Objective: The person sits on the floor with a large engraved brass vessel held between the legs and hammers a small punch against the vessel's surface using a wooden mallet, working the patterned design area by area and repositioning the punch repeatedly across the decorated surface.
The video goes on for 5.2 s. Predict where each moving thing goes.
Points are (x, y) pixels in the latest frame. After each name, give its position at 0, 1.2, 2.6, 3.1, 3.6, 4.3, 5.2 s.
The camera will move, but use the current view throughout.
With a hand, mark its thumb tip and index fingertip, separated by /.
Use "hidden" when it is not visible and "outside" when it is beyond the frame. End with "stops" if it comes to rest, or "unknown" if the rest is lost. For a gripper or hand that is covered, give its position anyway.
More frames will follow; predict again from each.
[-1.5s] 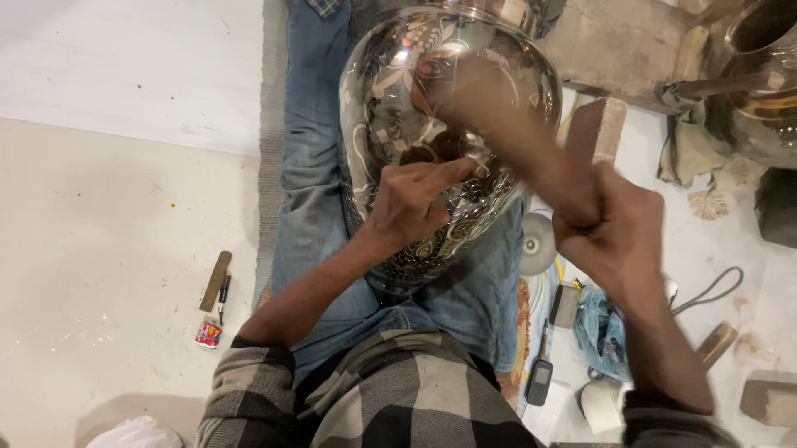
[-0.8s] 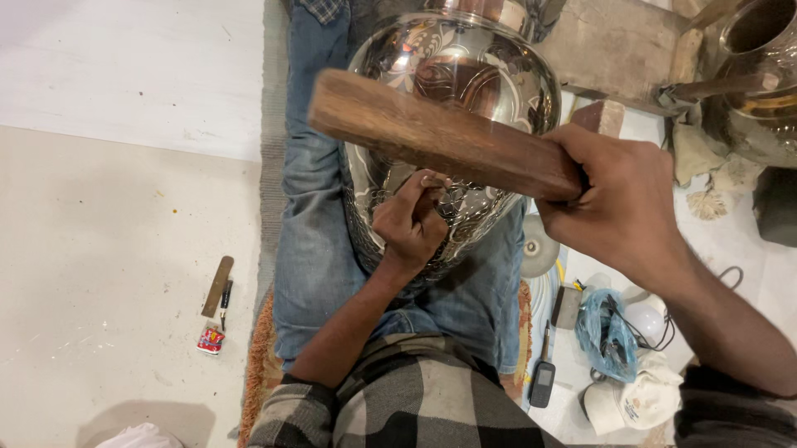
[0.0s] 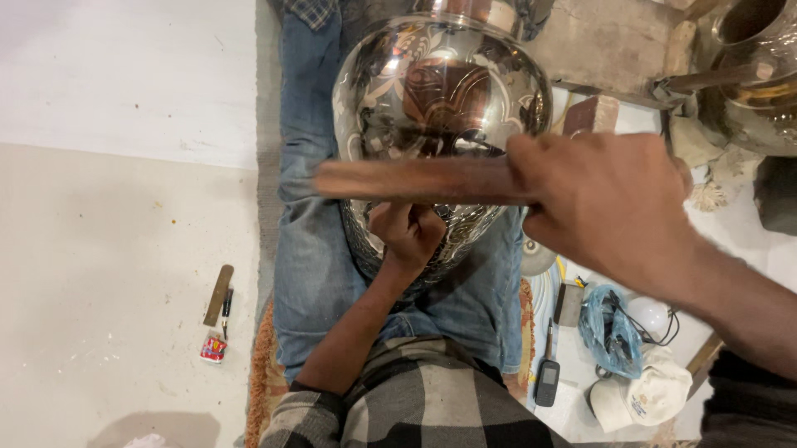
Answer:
wooden mallet stick: (442, 180) (530, 175) (552, 164) (603, 231) (550, 161) (464, 156) (570, 180)
small metal punch: hidden (474, 184) (526, 171) (521, 184) (521, 169) hidden (335, 148)
left hand: (419, 197)/(431, 186) (469, 186)/(473, 168) (486, 175)/(532, 158) (478, 170)/(531, 178) (493, 176)/(533, 166) (446, 187)/(459, 164) (352, 147)/(329, 132)
right hand: (534, 199)/(541, 173) (532, 243)/(552, 220) (567, 242)/(576, 230) (533, 252)/(547, 248) (572, 236)/(585, 223) (584, 203)/(597, 177) (515, 221)/(526, 215)

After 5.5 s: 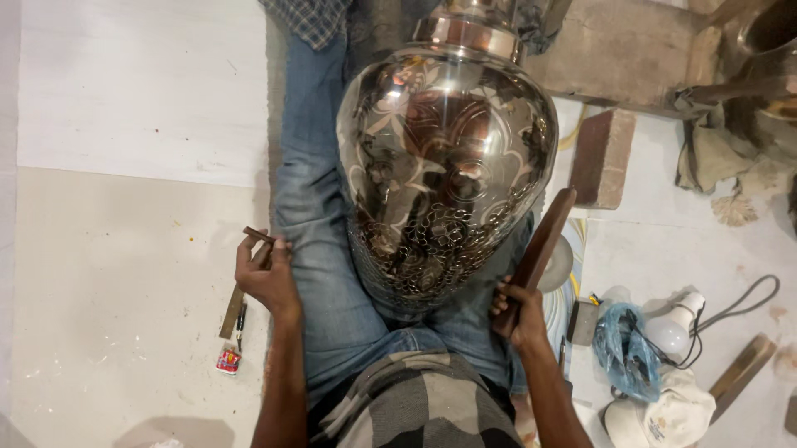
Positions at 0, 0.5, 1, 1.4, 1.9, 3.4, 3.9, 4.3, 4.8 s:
wooden mallet stick: (536, 259) (528, 254) (531, 249) (527, 253) (534, 250) (654, 225) (583, 185) (591, 247) (537, 287)
small metal punch: (264, 238) (292, 124) (304, 98) (315, 77) (527, 149) (554, 187) (547, 179) (545, 199) (524, 220)
left hand: (278, 228)/(261, 216) (284, 99)/(306, 97) (360, 45)/(365, 66) (335, 66)/(336, 48) (530, 155)/(568, 133) (516, 169)/(572, 180) (503, 169)/(565, 169) (516, 187)/(559, 201) (505, 205)/(528, 215)
right hand: (497, 275)/(503, 265) (481, 270)/(489, 268) (484, 261)/(490, 266) (488, 262)/(490, 268) (491, 268)/(494, 279) (546, 264)/(560, 260) (556, 253)/(572, 248) (525, 271)/(543, 268) (512, 268)/(525, 273)

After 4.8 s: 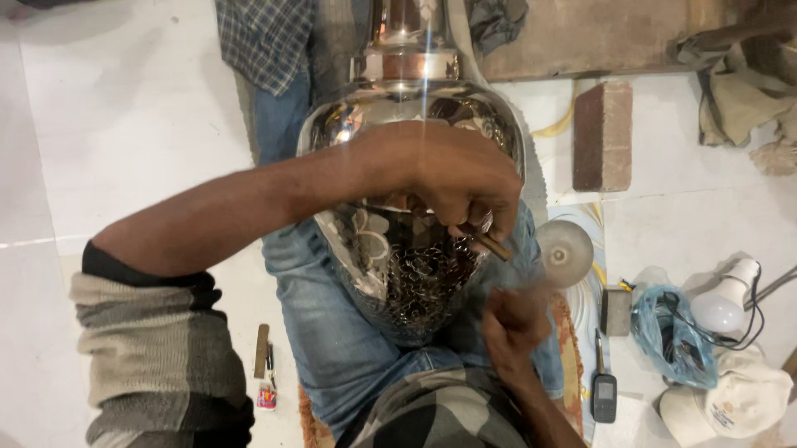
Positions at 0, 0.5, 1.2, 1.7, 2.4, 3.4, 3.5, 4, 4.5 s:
wooden mallet stick: (529, 299) (545, 258) (609, 289) (556, 195) (593, 168) (588, 324) (524, 278) (566, 275) (590, 252)
small metal punch: (488, 241) (511, 218) (501, 222) (499, 187) (485, 184) (483, 231) (486, 233) (496, 213) (495, 200)
left hand: (466, 229)/(492, 235) (477, 215)/(520, 222) (473, 208)/(510, 218) (461, 185)/(509, 180) (434, 187)/(483, 177) (459, 220)/(491, 233) (465, 211)/(502, 226) (463, 197)/(510, 220) (462, 184)/(509, 193)
right hand: (500, 282)/(515, 286) (487, 289)/(503, 281) (504, 276)/(525, 275) (548, 267)/(560, 255) (552, 239)/(567, 231) (507, 287)/(516, 298) (499, 298)/(510, 298) (500, 296)/(516, 291) (524, 280)/(538, 279)

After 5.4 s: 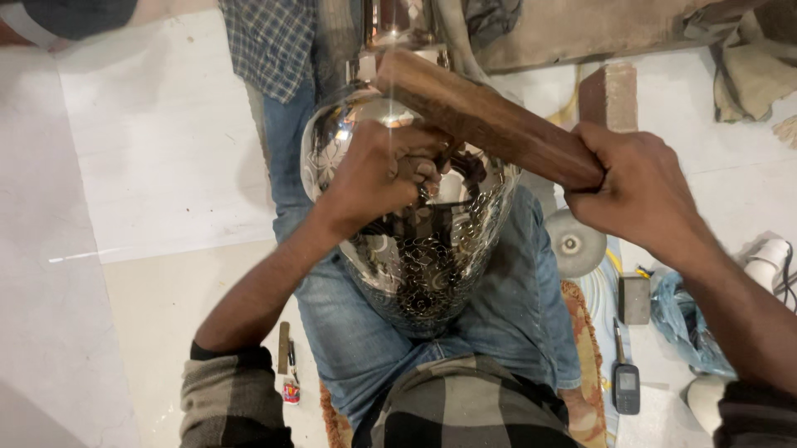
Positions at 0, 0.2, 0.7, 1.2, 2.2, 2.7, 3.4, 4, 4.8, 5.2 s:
wooden mallet stick: (492, 122) (477, 109) (484, 63) (559, 195) (534, 228) (627, 170) (456, 93) (497, 115) (629, 213) (536, 245)
small metal punch: (446, 156) (434, 149) (432, 146) (470, 184) (476, 181) (469, 163) (423, 139) (428, 144) (459, 188) (457, 139)
left hand: (406, 171)/(450, 135) (413, 166)/(437, 132) (411, 172)/(434, 137) (435, 179)/(482, 178) (444, 173)/(498, 173) (434, 161)/(480, 154) (408, 164)/(422, 124) (405, 179)/(430, 130) (425, 184)/(474, 184) (444, 161)/(479, 129)
right hand: (569, 189)/(570, 158) (573, 178)/(575, 148) (555, 164)/(561, 128) (522, 251)/(540, 250) (522, 267)/(535, 263) (540, 244)/(553, 230) (565, 154)/(564, 128) (558, 176)/(561, 144) (525, 250)/(540, 249) (489, 280)/(501, 269)

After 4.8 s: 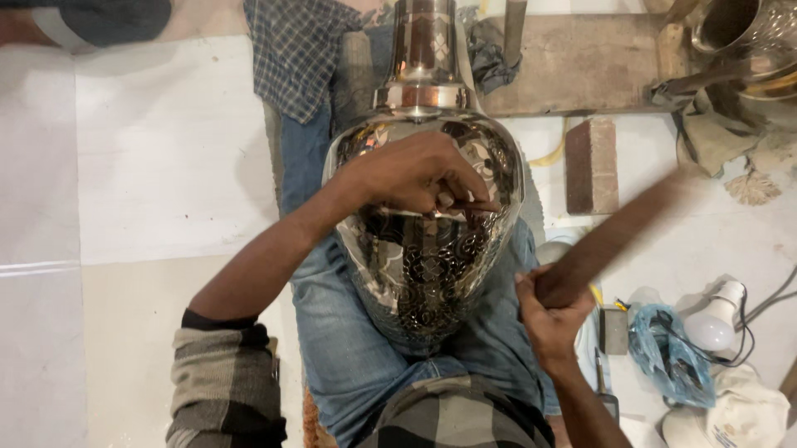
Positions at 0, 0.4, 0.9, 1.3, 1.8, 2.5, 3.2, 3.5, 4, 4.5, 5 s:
wooden mallet stick: (616, 239) (533, 266) (530, 221) (608, 173) (521, 124) (443, 97) (552, 122) (509, 160) (594, 222) (548, 192) (537, 124)
small metal punch: (476, 207) (478, 164) (479, 171) (478, 170) (446, 155) (419, 147) (446, 161) (435, 173) (467, 197) (464, 153) (460, 151)
left hand: (444, 201)/(490, 203) (464, 182)/(499, 156) (453, 180)/(488, 163) (447, 177)/(486, 162) (428, 175)/(453, 144) (415, 179)/(427, 145) (431, 172)/(454, 149) (431, 184)/(460, 159) (435, 190)/(473, 187) (437, 169)/(475, 142) (438, 174)/(458, 142)
right hand: (526, 269)/(539, 269) (490, 297)/(501, 287) (514, 288)/(542, 246) (566, 253)/(588, 209) (571, 208)/(560, 123) (551, 142)/(495, 62) (569, 209)/(566, 131) (561, 230)/(562, 159) (535, 273)/(571, 227) (533, 265)/(559, 215) (559, 211)/(562, 136)

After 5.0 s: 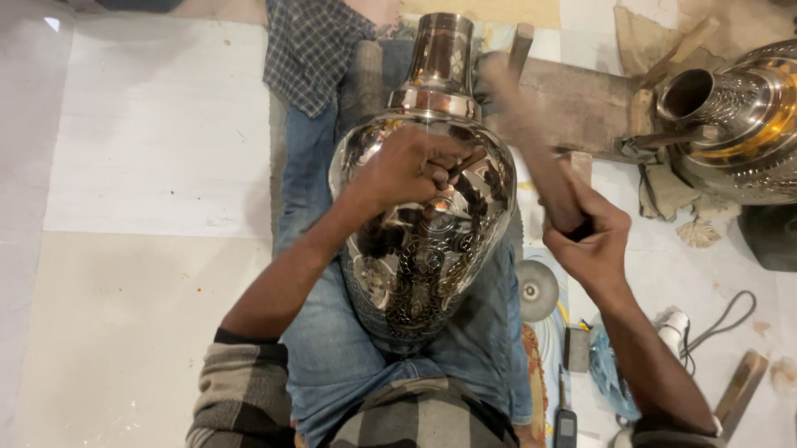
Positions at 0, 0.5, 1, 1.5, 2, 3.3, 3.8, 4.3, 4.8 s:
wooden mallet stick: (536, 149) (507, 123) (458, 105) (451, 63) (547, 130) (509, 233) (543, 145) (525, 79) (454, 79)
small metal punch: (466, 163) (442, 152) (422, 155) (416, 166) (444, 167) (445, 158) (454, 158) (439, 156) (417, 158)
left hand: (442, 182)/(465, 155) (422, 183)/(446, 146) (417, 178)/(427, 147) (409, 180)/(410, 155) (428, 189)/(453, 154) (426, 170)/(459, 147) (440, 178)/(467, 144) (423, 168)/(447, 144) (413, 183)/(426, 164)
right hand: (545, 227)/(556, 162) (559, 190)/(547, 117) (545, 155)/(492, 87) (541, 158)/(491, 86) (559, 193)/(571, 111) (495, 292)/(523, 250) (561, 216)/(572, 157) (561, 171)/(558, 96) (532, 149)/(491, 86)

